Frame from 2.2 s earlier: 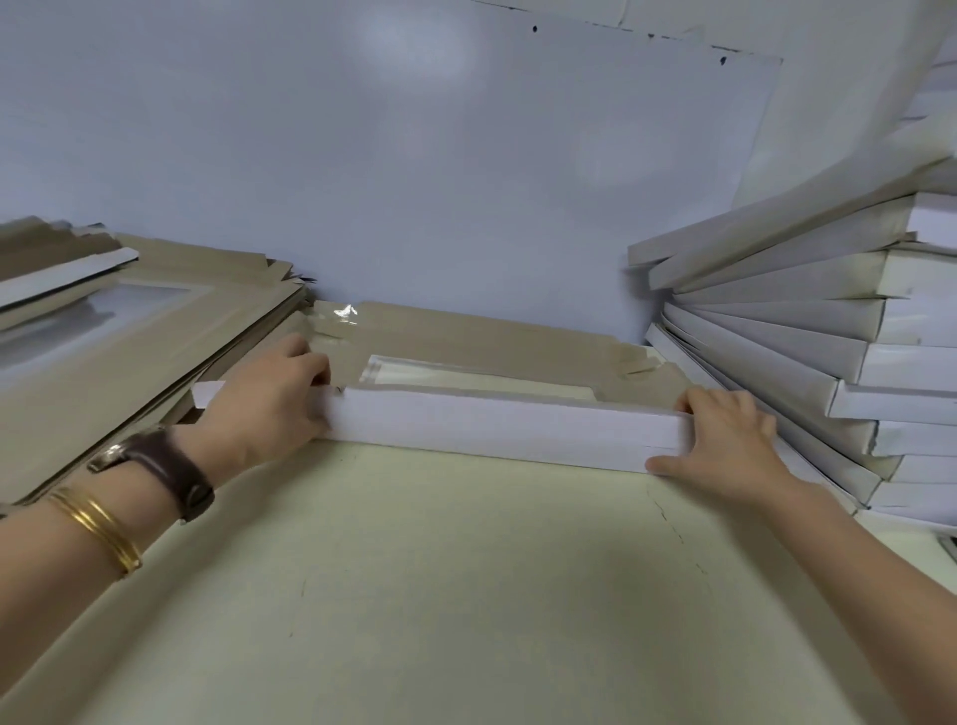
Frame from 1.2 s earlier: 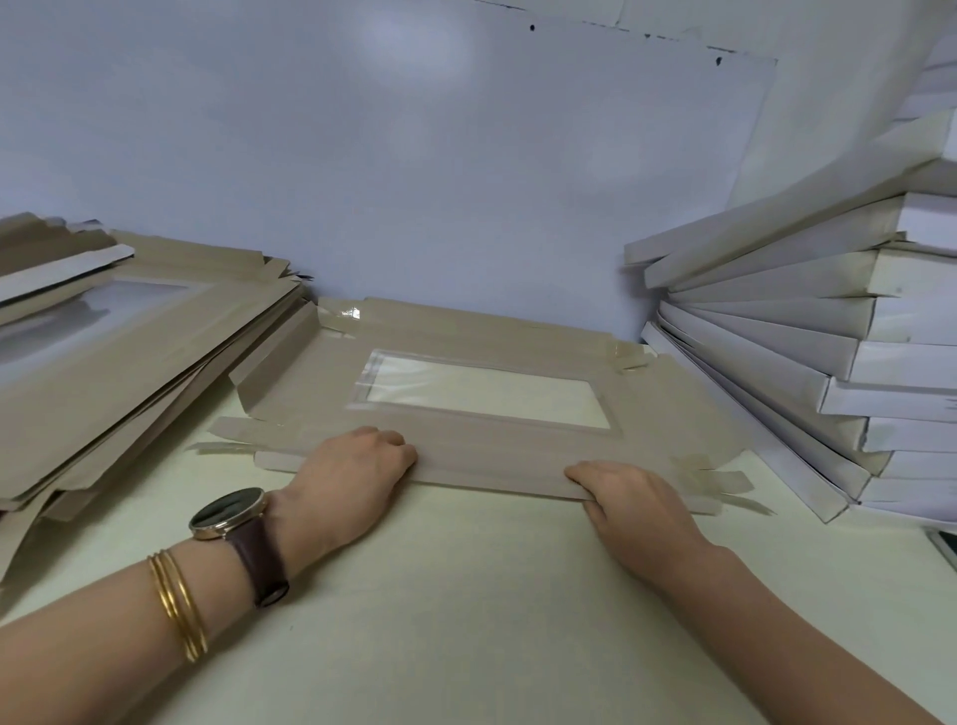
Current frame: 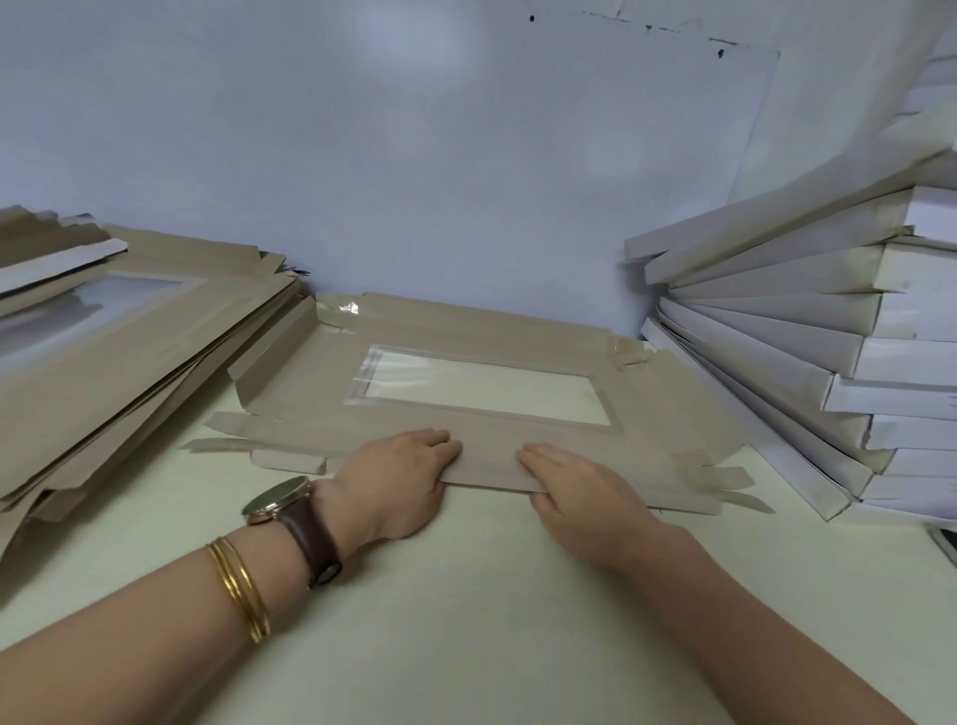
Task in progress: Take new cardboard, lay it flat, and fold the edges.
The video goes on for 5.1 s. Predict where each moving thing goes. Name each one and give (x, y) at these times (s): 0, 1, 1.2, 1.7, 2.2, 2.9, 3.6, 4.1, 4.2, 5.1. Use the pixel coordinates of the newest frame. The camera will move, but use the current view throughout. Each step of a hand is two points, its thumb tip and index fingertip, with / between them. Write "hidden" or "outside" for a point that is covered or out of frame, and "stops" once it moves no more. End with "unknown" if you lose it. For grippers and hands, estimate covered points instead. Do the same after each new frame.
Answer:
left hand: (448, 467)/(469, 427) (382, 398)/(354, 404) (386, 398)/(372, 388) (378, 427)/(364, 420) (378, 426)/(357, 414) (439, 442)/(444, 408) (367, 430)/(361, 376) (342, 427)/(347, 399) (327, 431)/(355, 411) (406, 434)/(396, 445)
right hand: (532, 480)/(514, 437) (614, 426)/(637, 435) (613, 428)/(638, 437) (612, 455)/(671, 439) (595, 457)/(641, 454) (490, 462)/(510, 423) (642, 471)/(657, 436) (638, 476)/(659, 428) (638, 478)/(654, 420) (597, 454)/(593, 465)

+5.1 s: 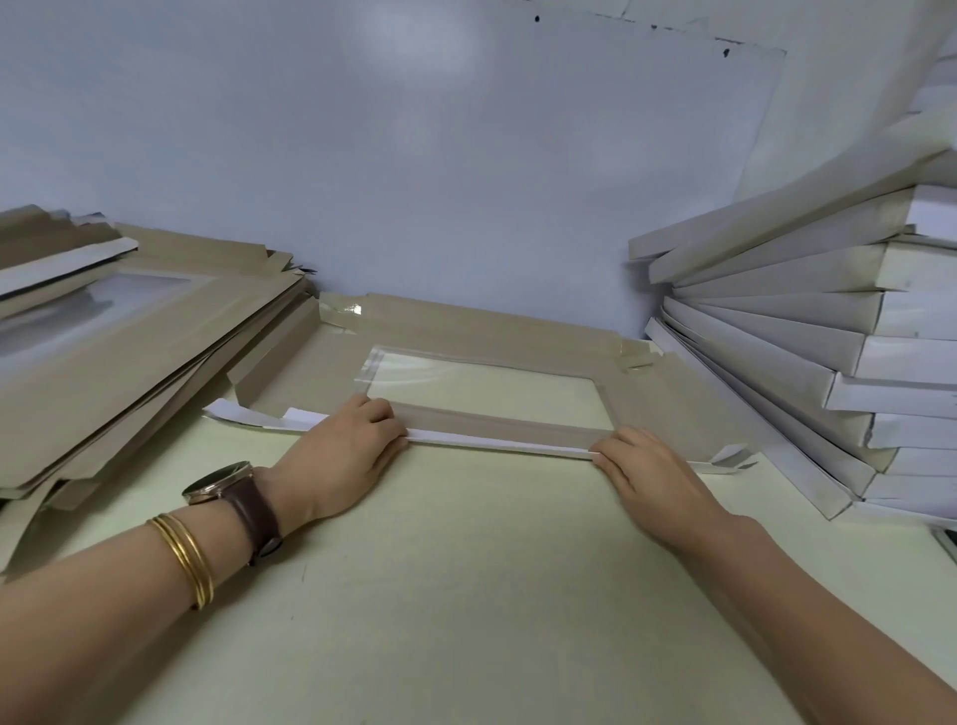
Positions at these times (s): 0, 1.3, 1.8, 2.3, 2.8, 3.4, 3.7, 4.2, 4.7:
left hand: (409, 430)/(400, 441) (377, 404)/(332, 425) (376, 411)/(391, 399) (441, 428)/(443, 393) (403, 418)/(400, 387) (356, 399)/(317, 408) (352, 402)/(304, 419) (332, 384)/(287, 423) (364, 395)/(372, 376)
right hand: (598, 452)/(594, 463) (635, 446)/(679, 464) (623, 439)/(616, 409) (435, 445)/(449, 410) (601, 444)/(612, 416) (606, 446)/(616, 417) (605, 447)/(614, 418) (604, 449)/(613, 419) (602, 449)/(602, 417)

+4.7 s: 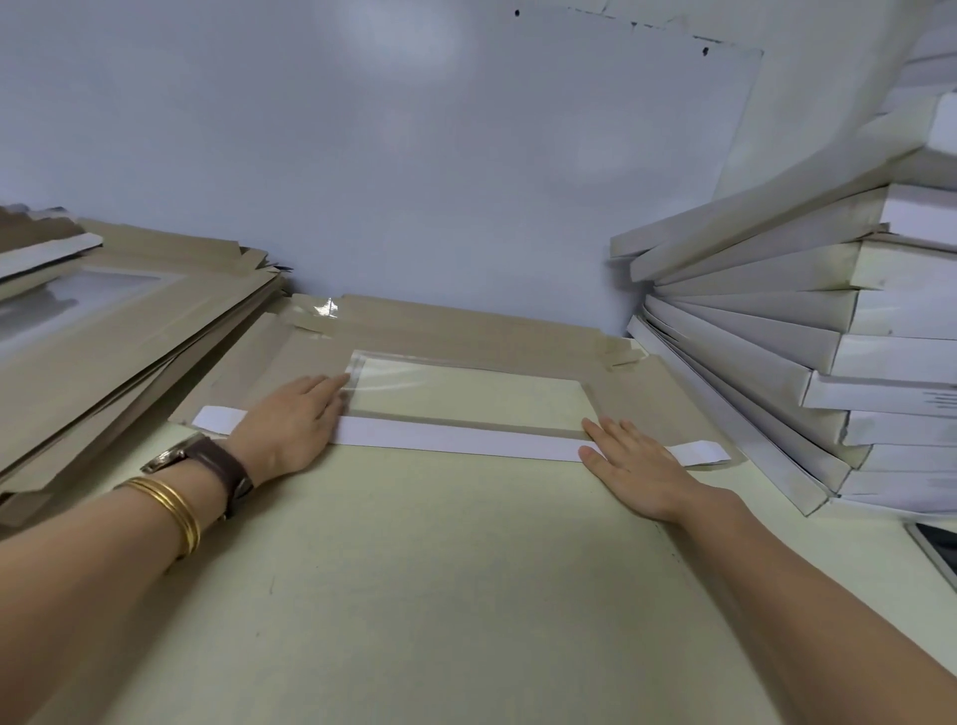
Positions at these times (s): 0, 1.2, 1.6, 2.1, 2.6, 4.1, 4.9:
cardboard box blank with clear window: (468, 393) (473, 393) (478, 393) (468, 403) (448, 448) (486, 397) (475, 385)
left hand: (340, 397)/(349, 377) (365, 400)/(352, 386) (506, 430)/(495, 403) (461, 472)/(449, 433) (326, 456)/(398, 426) (373, 438)/(396, 446) (387, 429)/(385, 390)
right hand: (583, 448)/(584, 416) (639, 458)/(642, 437) (567, 464)/(591, 478) (551, 450)/(565, 473) (589, 450)/(531, 405) (594, 486)/(565, 457) (574, 443)/(591, 376)

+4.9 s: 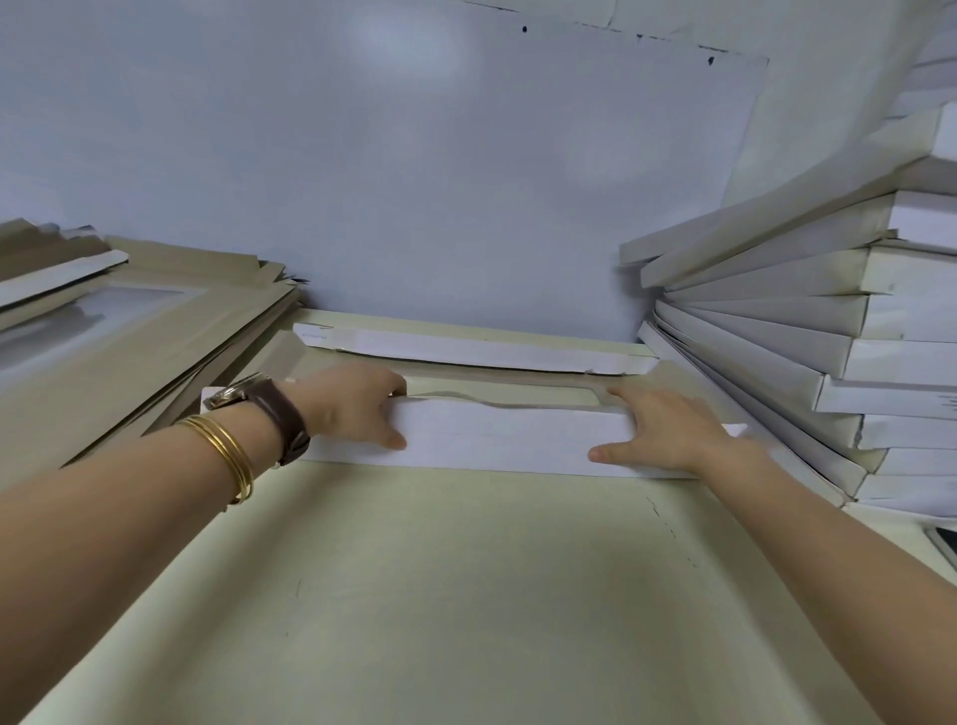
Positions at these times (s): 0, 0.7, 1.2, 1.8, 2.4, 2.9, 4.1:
left hand: (405, 435)/(402, 397) (465, 449)/(471, 414) (386, 435)/(381, 400) (348, 431)/(339, 390) (352, 436)/(352, 419) (346, 411)/(338, 383) (481, 496)/(482, 443)
right hand: (588, 448)/(603, 381) (461, 459)/(482, 423) (583, 458)/(603, 426) (628, 450)/(631, 414) (625, 455)/(611, 426) (629, 449)/(645, 417) (521, 481)/(536, 441)

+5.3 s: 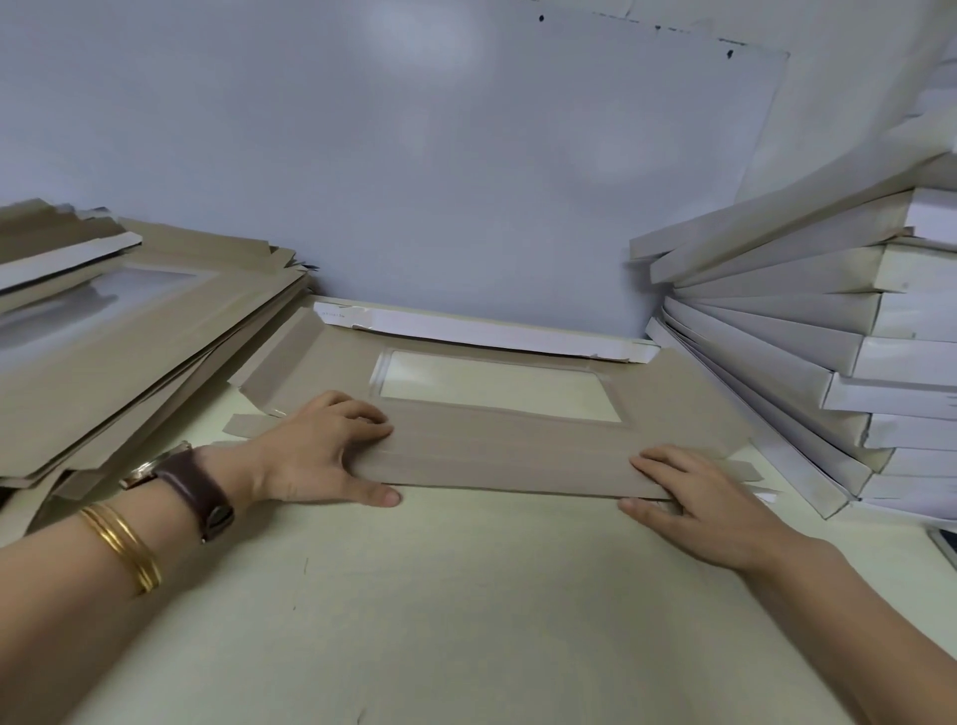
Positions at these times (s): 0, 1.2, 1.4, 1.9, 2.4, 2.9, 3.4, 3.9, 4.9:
left hand: (401, 503)/(399, 421) (372, 420)/(364, 430) (369, 414)/(377, 410) (457, 447)/(482, 418) (483, 456)/(485, 418) (388, 438)/(396, 400) (332, 416)/(350, 392) (312, 428)/(373, 400) (389, 415)/(370, 436)
right hand: (621, 501)/(627, 453) (633, 442)/(670, 461) (626, 437)/(653, 459) (566, 435)/(554, 400) (496, 451)/(506, 417) (614, 462)/(606, 432) (653, 461)/(643, 433) (643, 463)/(648, 408) (611, 437)/(621, 460)

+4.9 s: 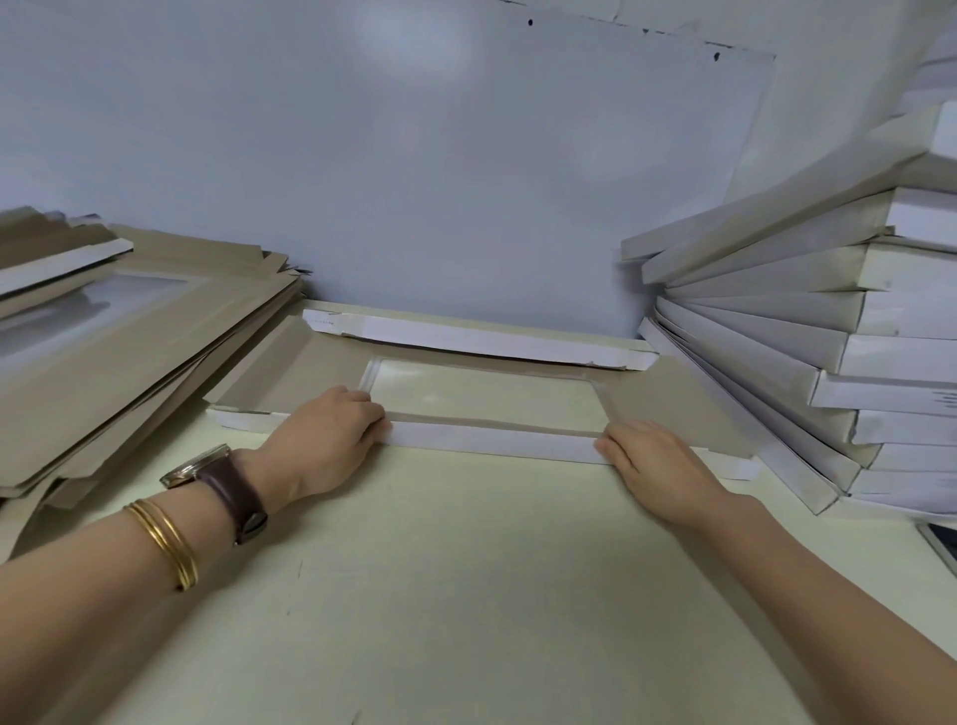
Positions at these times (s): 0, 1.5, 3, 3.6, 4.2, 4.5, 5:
cardboard box blank with clear window: (484, 395) (483, 398) (481, 404) (510, 405) (504, 402) (487, 403) (479, 412)
left hand: (382, 418)/(364, 440) (463, 434)/(463, 400) (482, 467)/(489, 429) (525, 454)/(538, 429) (546, 466)/(513, 463) (480, 457)/(454, 457) (413, 447)/(426, 435)
right hand: (604, 437)/(614, 459) (480, 444)/(489, 413) (595, 480)/(616, 474) (533, 454)/(568, 485) (577, 451)/(558, 437) (555, 469)/(546, 439) (501, 478)/(525, 476)

